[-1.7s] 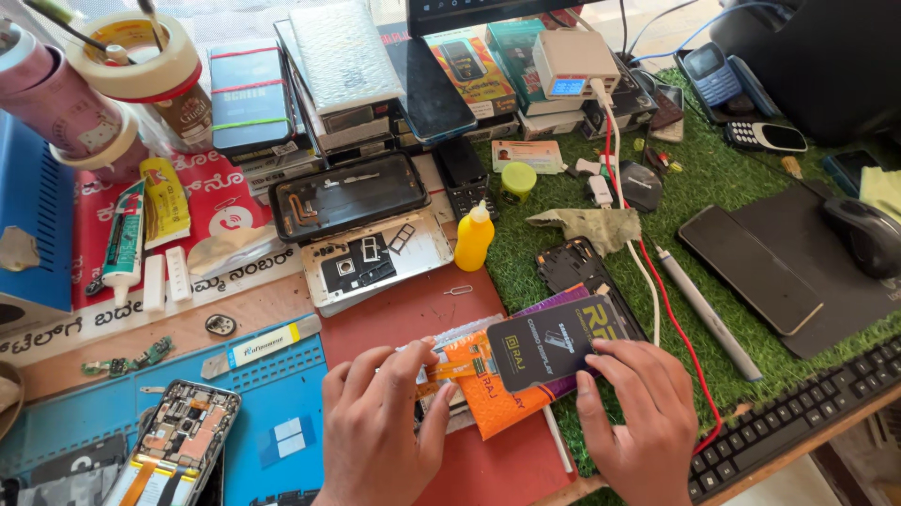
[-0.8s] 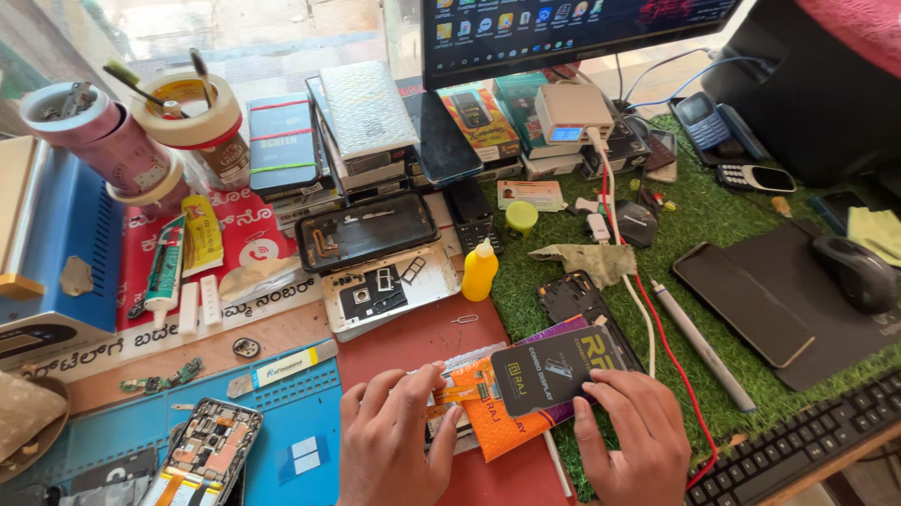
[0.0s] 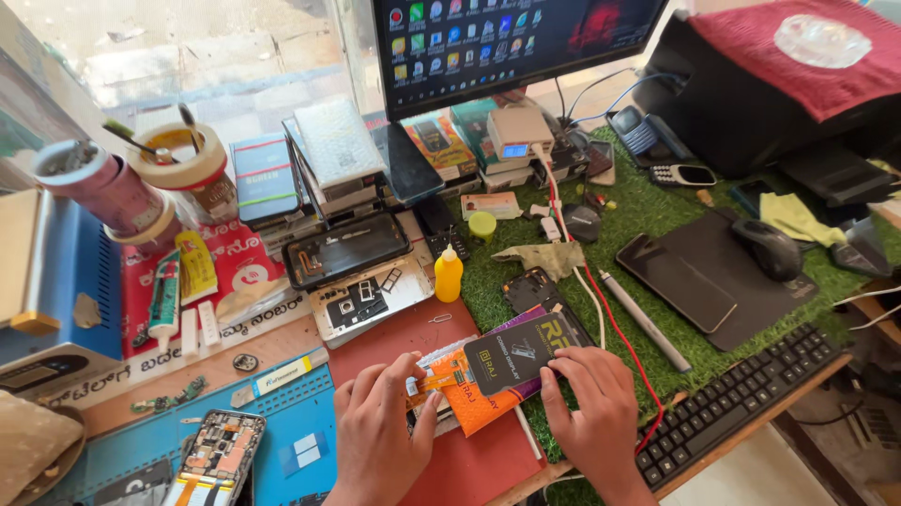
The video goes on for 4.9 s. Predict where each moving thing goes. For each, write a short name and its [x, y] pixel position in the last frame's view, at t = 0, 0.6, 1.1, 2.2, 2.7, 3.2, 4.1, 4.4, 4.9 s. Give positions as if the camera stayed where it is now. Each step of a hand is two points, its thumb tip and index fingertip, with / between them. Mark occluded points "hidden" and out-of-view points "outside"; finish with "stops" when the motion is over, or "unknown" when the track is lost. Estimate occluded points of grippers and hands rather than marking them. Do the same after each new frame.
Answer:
right hand: [547, 372]/[556, 365] [543, 379]/[548, 361] [548, 379]/[557, 358] [547, 378]/[557, 354] [564, 376]/[560, 349] [600, 313]/[505, 332] [589, 320]/[500, 333] [610, 329]/[514, 334] [618, 367]/[546, 340]

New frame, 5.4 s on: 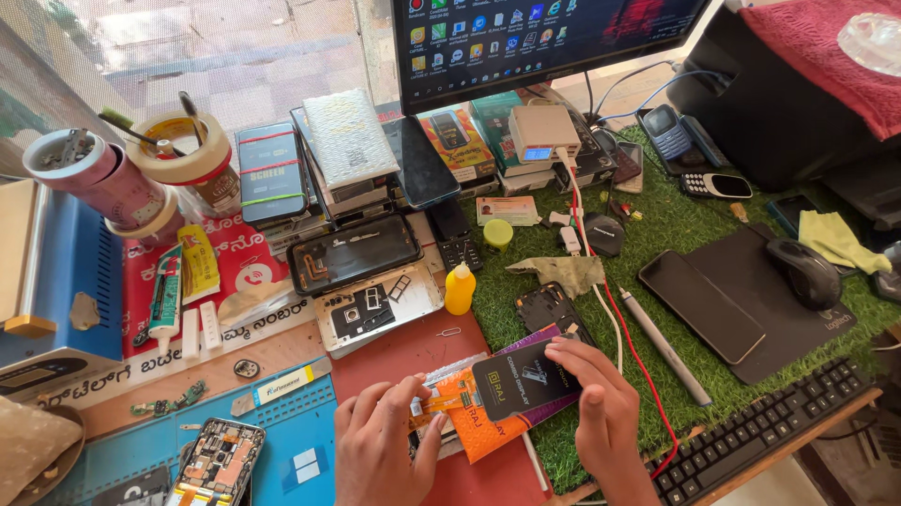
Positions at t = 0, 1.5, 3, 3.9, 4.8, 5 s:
right hand: [595, 381]/[551, 353] [542, 373]/[547, 354] [541, 377]/[547, 357] [569, 375]/[556, 354] [579, 371]/[562, 354] [578, 372]/[562, 355]

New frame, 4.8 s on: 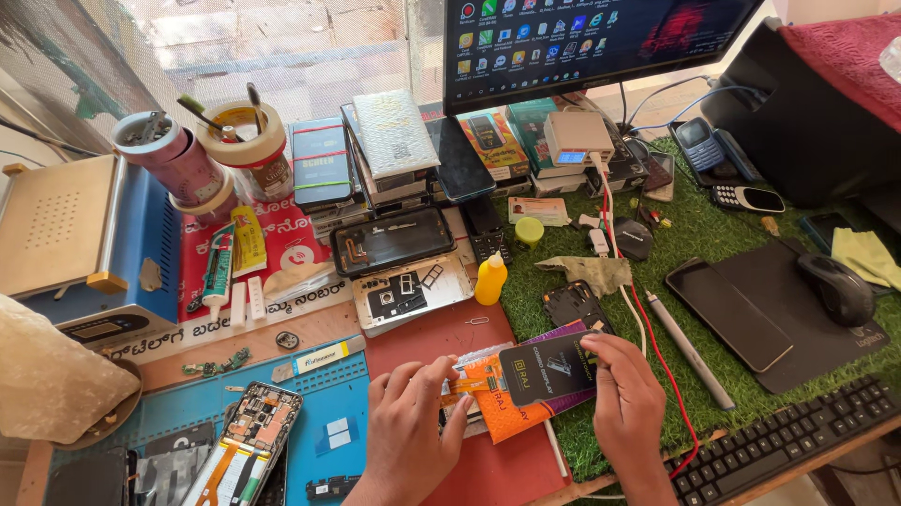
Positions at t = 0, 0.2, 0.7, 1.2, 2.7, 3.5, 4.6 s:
right hand: [603, 361]/[588, 343] [602, 362]/[587, 345] [601, 362]/[586, 345] [603, 362]/[588, 345] [655, 390]/[657, 371] [661, 399]/[649, 369] [597, 390]/[612, 369]

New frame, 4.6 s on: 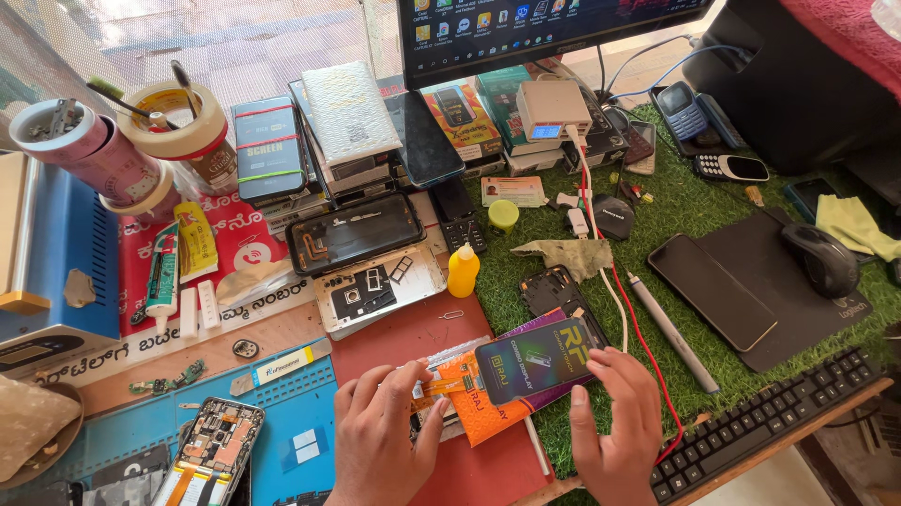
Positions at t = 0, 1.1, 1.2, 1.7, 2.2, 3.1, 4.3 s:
right hand: [578, 389]/[593, 365] [557, 393]/[567, 359] [555, 394]/[565, 357] [500, 445]/[513, 370] [537, 440]/[547, 359] [609, 388]/[609, 373] [572, 391]/[576, 363]

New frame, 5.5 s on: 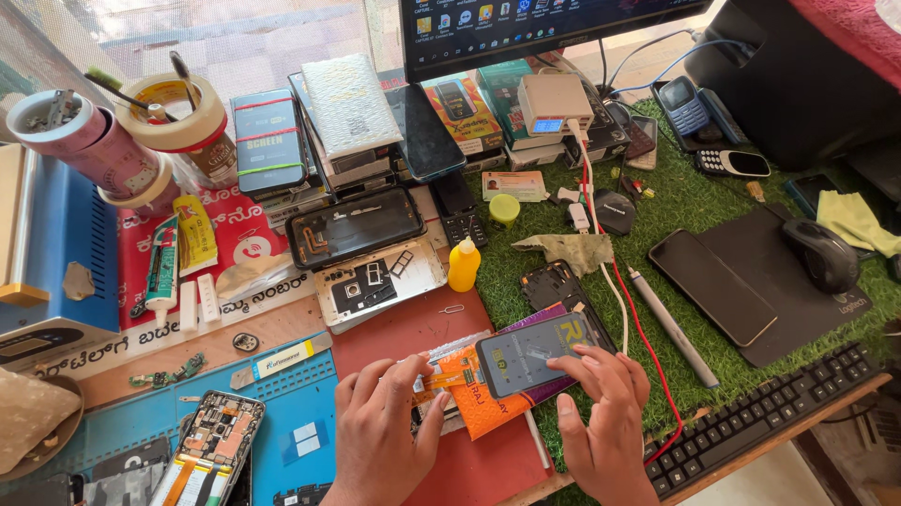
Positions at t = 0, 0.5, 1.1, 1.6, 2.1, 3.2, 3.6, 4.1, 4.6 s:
left hand: [441, 399]/[423, 357] [441, 400]/[423, 357] [439, 400]/[421, 355] [440, 400]/[422, 356] [441, 398]/[423, 356] [442, 399]/[424, 356] [442, 400]/[424, 357] [457, 408]/[407, 358] [467, 420]/[407, 367]
right hand: [568, 398]/[585, 361] [543, 400]/[555, 358] [560, 407]/[573, 369] [567, 405]/[579, 368] [602, 399]/[627, 369] [611, 399]/[647, 375] [610, 399]/[641, 373] [609, 401]/[638, 372] [605, 398]/[630, 371]

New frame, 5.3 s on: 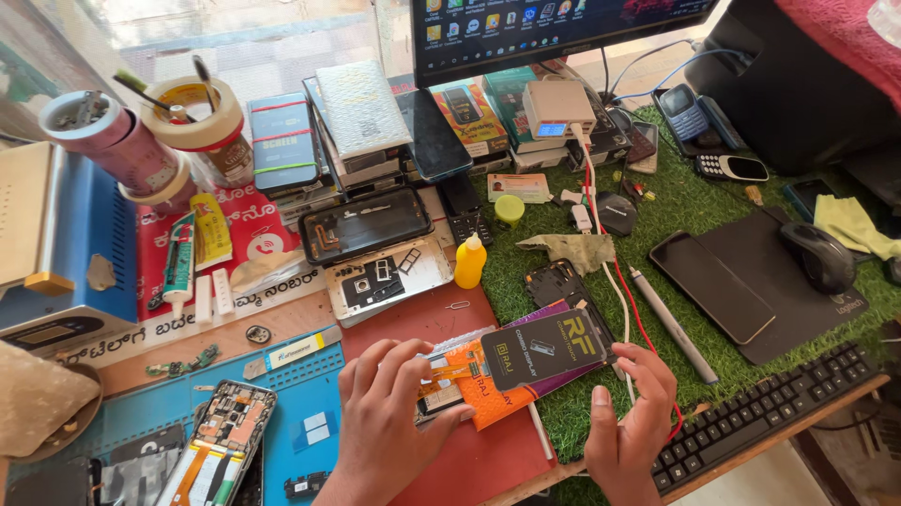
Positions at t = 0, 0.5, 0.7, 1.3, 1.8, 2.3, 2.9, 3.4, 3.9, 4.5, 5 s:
left hand: [467, 411]/[427, 368] [399, 389]/[392, 376] [395, 393]/[394, 383] [384, 404]/[387, 389] [395, 414]/[396, 391] [402, 413]/[398, 390] [397, 410]/[401, 384] [392, 424]/[406, 378] [395, 413]/[402, 389] [395, 428]/[401, 385] [395, 425]/[403, 371]
right hand: [603, 387]/[623, 363] [591, 387]/[610, 360] [575, 387]/[587, 365] [406, 415]/[416, 388] [420, 412]/[423, 377] [420, 412]/[424, 368] stops

